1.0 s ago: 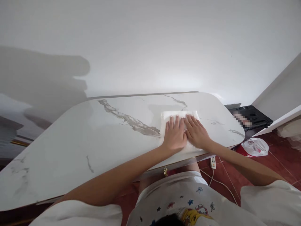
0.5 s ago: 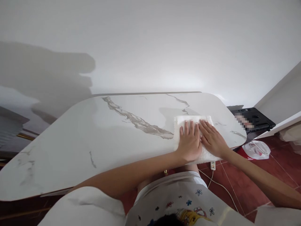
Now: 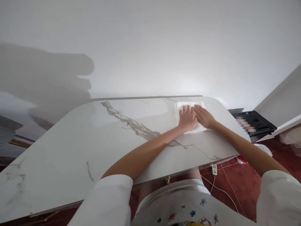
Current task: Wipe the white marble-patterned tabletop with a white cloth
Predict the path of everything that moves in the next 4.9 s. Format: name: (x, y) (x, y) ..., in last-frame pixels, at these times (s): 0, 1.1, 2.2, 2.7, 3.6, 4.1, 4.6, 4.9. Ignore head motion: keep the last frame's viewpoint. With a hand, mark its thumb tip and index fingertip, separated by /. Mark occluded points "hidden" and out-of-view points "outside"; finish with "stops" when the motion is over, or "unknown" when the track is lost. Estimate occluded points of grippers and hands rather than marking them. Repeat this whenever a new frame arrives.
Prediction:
white folded cloth: (191, 116) (188, 100) (191, 143) (204, 140) (189, 104) (191, 101) (195, 102) (199, 109)
left hand: (195, 116)/(192, 108) (193, 100)/(191, 96) (195, 145)/(193, 130) (210, 144)/(206, 129) (195, 104)/(193, 99) (197, 101)/(194, 96) (201, 102)/(198, 96) (204, 109)/(201, 102)
right hand: (195, 115)/(192, 108) (194, 99)/(191, 95) (198, 141)/(194, 130) (210, 139)/(205, 128) (195, 102)/(193, 98) (196, 99)/(193, 96) (200, 100)/(197, 96) (204, 107)/(200, 102)

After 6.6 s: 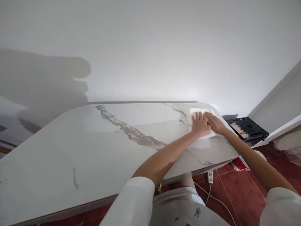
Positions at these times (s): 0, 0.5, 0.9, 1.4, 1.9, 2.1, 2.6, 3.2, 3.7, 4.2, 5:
white folded cloth: (202, 122) (191, 108) (189, 106) (194, 106) (202, 117) (206, 124) (210, 142) (218, 139) (203, 115) (194, 107) (206, 112)
left hand: (208, 123)/(204, 115) (198, 108)/(195, 103) (196, 105)/(193, 101) (200, 105)/(198, 101) (208, 119)/(204, 112) (211, 125)/(207, 116) (219, 144)/(212, 130) (228, 142)/(220, 128) (210, 117)/(206, 110) (200, 107)/(197, 102) (213, 112)/(210, 106)
right hand: (207, 120)/(203, 114) (197, 106)/(194, 103) (195, 104)/(192, 101) (199, 104)/(197, 101) (207, 116)/(203, 110) (209, 122)/(206, 115) (216, 139)/(210, 128) (224, 137)/(217, 128) (208, 114)/(204, 109) (198, 104)/(196, 101) (212, 110)/(209, 106)

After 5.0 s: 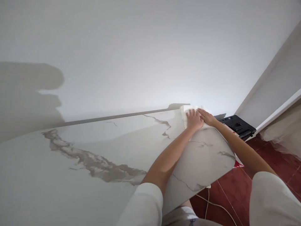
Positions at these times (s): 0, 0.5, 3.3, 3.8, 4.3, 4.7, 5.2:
white folded cloth: (195, 117) (212, 133) outside outside outside outside (12, 156)
left hand: (201, 118)/(197, 111) (219, 135)/(214, 125) outside/(88, 199) outside/(80, 201) outside outside outside/(17, 138)
right hand: (200, 115)/(196, 110) (218, 132)/(212, 124) unknown

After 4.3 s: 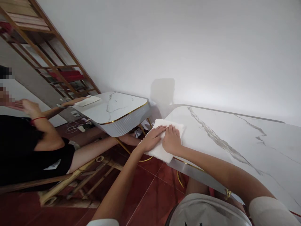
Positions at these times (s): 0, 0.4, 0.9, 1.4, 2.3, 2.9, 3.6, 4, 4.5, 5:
white folded cloth: (164, 140) (169, 126) (180, 112) (187, 110) (184, 120) (169, 139) (183, 134) (190, 119) (192, 111) (202, 112)
left hand: (162, 136)/(168, 128) (167, 124)/(172, 118) (178, 109)/(182, 106) (187, 107)/(190, 104) (184, 117)/(188, 113) (166, 135)/(173, 127) (181, 131)/(185, 124) (189, 116)/(191, 111) (191, 110)/(193, 105) (202, 111)/(204, 106)
right hand: (165, 137)/(168, 126) (168, 121)/(172, 115) (180, 108)/(183, 104) (188, 106)/(190, 103) (184, 117)/(189, 112) (168, 135)/(173, 126) (183, 132)/(186, 123) (191, 115)/(192, 110) (194, 108)/(194, 104) (204, 110)/(205, 106)

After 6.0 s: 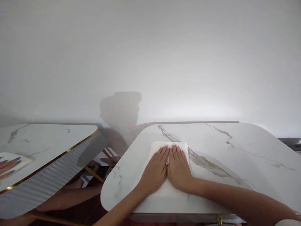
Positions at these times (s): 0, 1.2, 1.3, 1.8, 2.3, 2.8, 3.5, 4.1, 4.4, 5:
white folded cloth: (168, 168) (180, 150) (180, 142) (181, 128) (182, 128) (182, 128) (181, 134) (179, 136) (179, 135) (181, 162)
left hand: (165, 163)/(170, 148) (178, 146)/(181, 136) (179, 139)/(181, 130) (180, 127)/(181, 121) (181, 125)/(183, 120) (181, 125)/(183, 120) (181, 133)/(182, 125) (179, 134)/(180, 127) (180, 133)/(181, 126) (180, 160)/(182, 147)
right hand: (171, 162)/(170, 148) (183, 147)/(180, 137) (183, 139)/(180, 131) (184, 127)/(181, 122) (184, 125)/(183, 120) (184, 125)/(183, 121) (183, 132)/(182, 125) (181, 134)/(180, 127) (182, 133)/(181, 126) (183, 160)/(182, 147)

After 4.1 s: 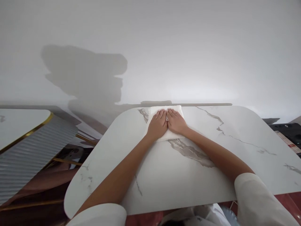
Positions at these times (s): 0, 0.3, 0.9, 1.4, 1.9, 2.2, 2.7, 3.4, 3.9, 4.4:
white folded cloth: (166, 122) (165, 121) (166, 154) (184, 178) (178, 119) (178, 112) (185, 117) (190, 176) (203, 185) (205, 159)
left hand: (166, 120)/(167, 111) (166, 119)/(168, 111) (165, 153)/(168, 137) (180, 169)/(182, 149) (176, 115)/(177, 108) (176, 110)/(178, 103) (184, 115)/(185, 107) (188, 168)/(190, 149) (199, 173)/(201, 153) (204, 153)/(204, 138)
right hand: (168, 120)/(167, 111) (168, 119)/(168, 110) (169, 153)/(168, 138) (188, 172)/(185, 151) (180, 116)/(179, 108) (180, 110)/(178, 103) (187, 115)/(186, 108) (194, 170)/(191, 151) (207, 174)/(200, 156) (209, 153)/(205, 139)

